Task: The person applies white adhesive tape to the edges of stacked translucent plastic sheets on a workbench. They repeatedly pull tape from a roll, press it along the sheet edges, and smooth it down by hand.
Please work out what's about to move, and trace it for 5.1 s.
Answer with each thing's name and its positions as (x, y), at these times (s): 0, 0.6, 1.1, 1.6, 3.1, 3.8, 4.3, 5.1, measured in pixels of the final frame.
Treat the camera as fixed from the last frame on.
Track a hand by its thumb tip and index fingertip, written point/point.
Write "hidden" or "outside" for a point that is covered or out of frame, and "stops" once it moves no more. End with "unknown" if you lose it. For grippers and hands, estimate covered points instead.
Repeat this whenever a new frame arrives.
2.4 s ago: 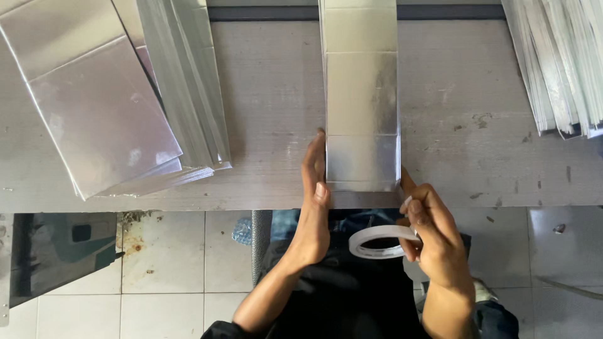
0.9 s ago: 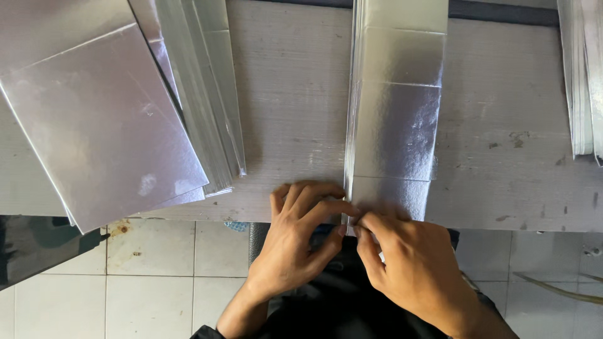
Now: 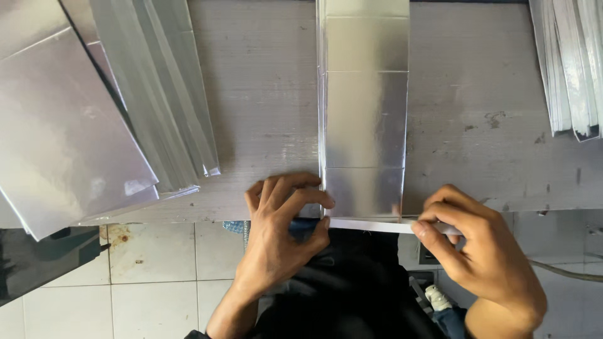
white tape roll: (447, 232) (434, 227) (430, 233) hidden (423, 263) (423, 262) (504, 295) (372, 258)
creased silver sheet: (367, 85) (367, 85) (367, 85) (367, 85) (300, 68) (275, 71) (465, 89) (454, 90)
left hand: (326, 221)/(329, 206) (328, 222)/(332, 203) (330, 220)/(341, 207) (400, 211)/(407, 163) (258, 221)/(304, 191) (255, 199)/(261, 195) (487, 230)/(488, 223) (305, 220)/(330, 203)
right hand: (417, 225)/(422, 237) (392, 218)/(425, 234) (394, 217)/(430, 239) (425, 217)/(422, 238) (441, 262)/(429, 261) (441, 266)/(433, 269) (559, 311)/(533, 299) (360, 231)/(361, 241)

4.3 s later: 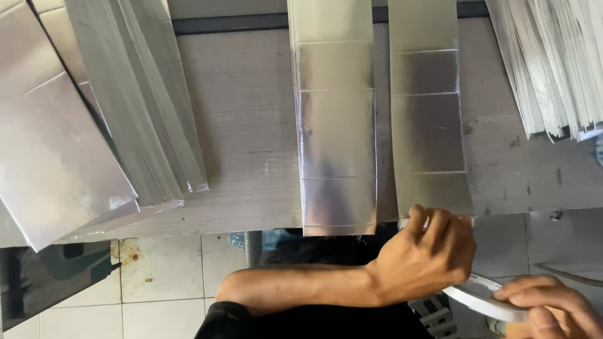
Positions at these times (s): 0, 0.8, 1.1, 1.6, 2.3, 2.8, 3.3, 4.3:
white tape roll: (485, 298) (341, 262) (337, 260) (337, 255) (400, 232) (395, 232) (390, 236) (427, 274)
left hand: (451, 231)/(453, 224) (280, 229)/(301, 211) (283, 223)/(299, 208) (297, 225)/(301, 209) (300, 225)/(304, 210) (308, 226)/(304, 208) (290, 218)/(299, 206) (380, 247)/(377, 192)
right hand: (538, 311)/(514, 300) (329, 237)/(331, 246) (324, 230)/(321, 233) (326, 229)/(324, 232) (367, 235)/(383, 238) (359, 225)/(383, 235) (363, 227)/(385, 240) (436, 317)/(439, 310)

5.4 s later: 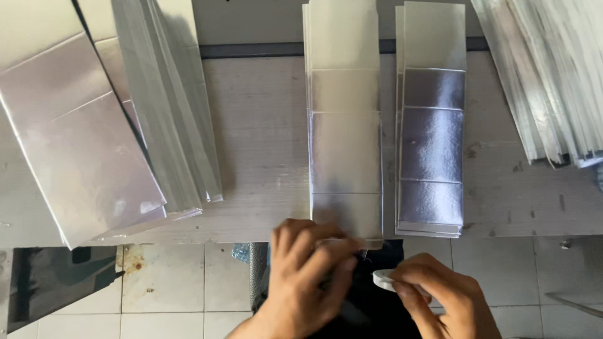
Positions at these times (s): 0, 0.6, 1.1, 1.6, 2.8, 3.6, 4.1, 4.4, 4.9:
white tape roll: (396, 280) (342, 261) (340, 261) hidden (404, 253) (412, 261) (467, 302) (472, 303) (480, 305)
creased silver sheet: (346, 119) (346, 119) (346, 119) (346, 119) (346, 119) (346, 119) (342, 122) (340, 122) (438, 120)
left hand: (350, 255)/(358, 244) (292, 237)/(304, 226) (303, 240)/(305, 226) (306, 240)/(311, 230) (318, 235)/(330, 226) (376, 233)/(382, 194) (358, 249)/(372, 226) (369, 255)/(372, 236) (474, 262)/(494, 242)
right hand: (398, 284)/(386, 281) (321, 245)/(324, 251) (318, 244)/(324, 251) (372, 260)/(381, 247) (372, 242)/(397, 258) (392, 263)/(416, 293) (549, 328)/(491, 328) (511, 334)/(495, 334) (540, 328)/(501, 330)

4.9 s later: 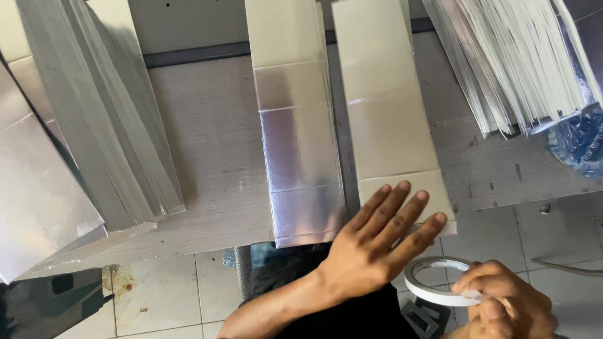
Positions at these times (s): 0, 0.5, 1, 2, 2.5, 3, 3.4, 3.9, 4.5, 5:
white tape roll: (444, 281) (411, 292) (314, 276) (310, 257) (370, 238) (369, 235) (362, 241) (362, 248) (397, 299) (438, 300)
left hand: (428, 240)/(441, 217) (346, 260)/(368, 240) (248, 241)/(267, 227) (266, 241)/(271, 226) (272, 240)/(276, 226) (274, 240)/(279, 226) (302, 231)/(285, 222) (275, 234)/(281, 217) (339, 228)/(335, 186) (356, 253)/(353, 215)
right hand: (497, 295)/(465, 302) (442, 279)/(406, 272) (297, 259)/(303, 265) (288, 241)/(297, 243) (341, 242)/(349, 237) (339, 235)/(352, 239) (335, 235)/(352, 243) (344, 233)/(352, 246) (379, 320)/outside outside/(465, 291)

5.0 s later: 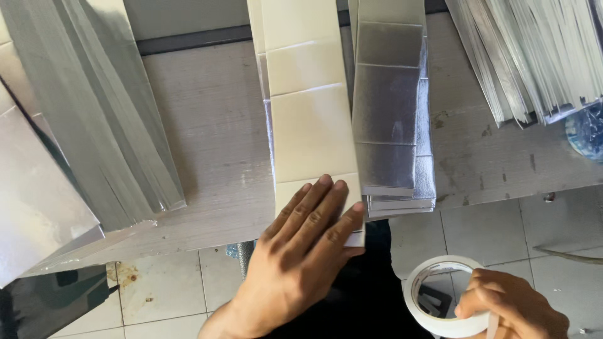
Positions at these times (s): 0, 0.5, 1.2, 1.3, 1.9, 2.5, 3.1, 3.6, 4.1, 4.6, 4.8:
white tape roll: (450, 296) (417, 316) (310, 278) (306, 272) (308, 256) (369, 236) (368, 232) (369, 231) (366, 238) (399, 253) (413, 259)
creased silver sheet: (309, 104) (396, 102) stops
left hand: (366, 249)/(363, 209) (423, 236)/(442, 210) (251, 248)/(274, 221) (248, 250)/(271, 222) (267, 234)/(272, 220) (273, 234)/(276, 221) (283, 233)/(279, 219) (276, 233)/(284, 219) (271, 231)/(288, 219) (336, 224)/(344, 180) (339, 220)/(342, 180)
right hand: outside/(480, 287) (442, 302)/(433, 326) (290, 242)/(290, 238) (290, 239)/(290, 238) (292, 240)/(288, 233) (337, 233)/(353, 240) (333, 232)/(347, 234) (336, 232)/(352, 232) (351, 228)/(354, 239) (353, 227)/(349, 232) (353, 239)/(365, 252)

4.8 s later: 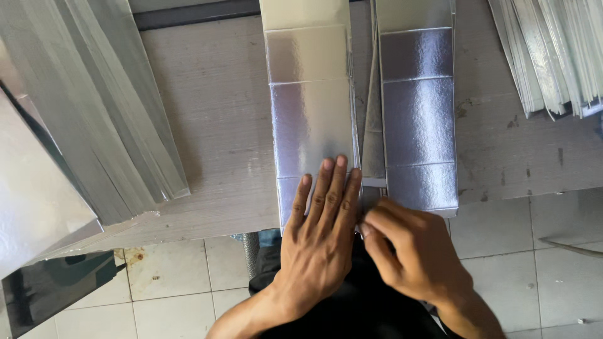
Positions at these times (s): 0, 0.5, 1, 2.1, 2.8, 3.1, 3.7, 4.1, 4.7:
white tape roll: (429, 259) (470, 280) (469, 276) (339, 257) (321, 245) (318, 247) (407, 235) (401, 225) (389, 225)
creased silver sheet: (311, 93) (315, 93) (324, 89) (423, 86) stops
left hand: (353, 216)/(358, 173) (340, 238)/(350, 193) (361, 254)/(374, 211) (328, 255)/(283, 192) (265, 235)/(278, 205) (277, 234)/(280, 207) (285, 234)/(291, 209) (287, 232)/(296, 209) (289, 231)/(297, 208)
right hand: (366, 236)/(379, 250) (484, 300)/(483, 227) (475, 281)/(464, 275) (322, 253)/(323, 258) (299, 233)/(301, 234) (295, 232)/(300, 236) (371, 245)/(375, 229) (364, 226)/(387, 230) (355, 219)/(391, 234)

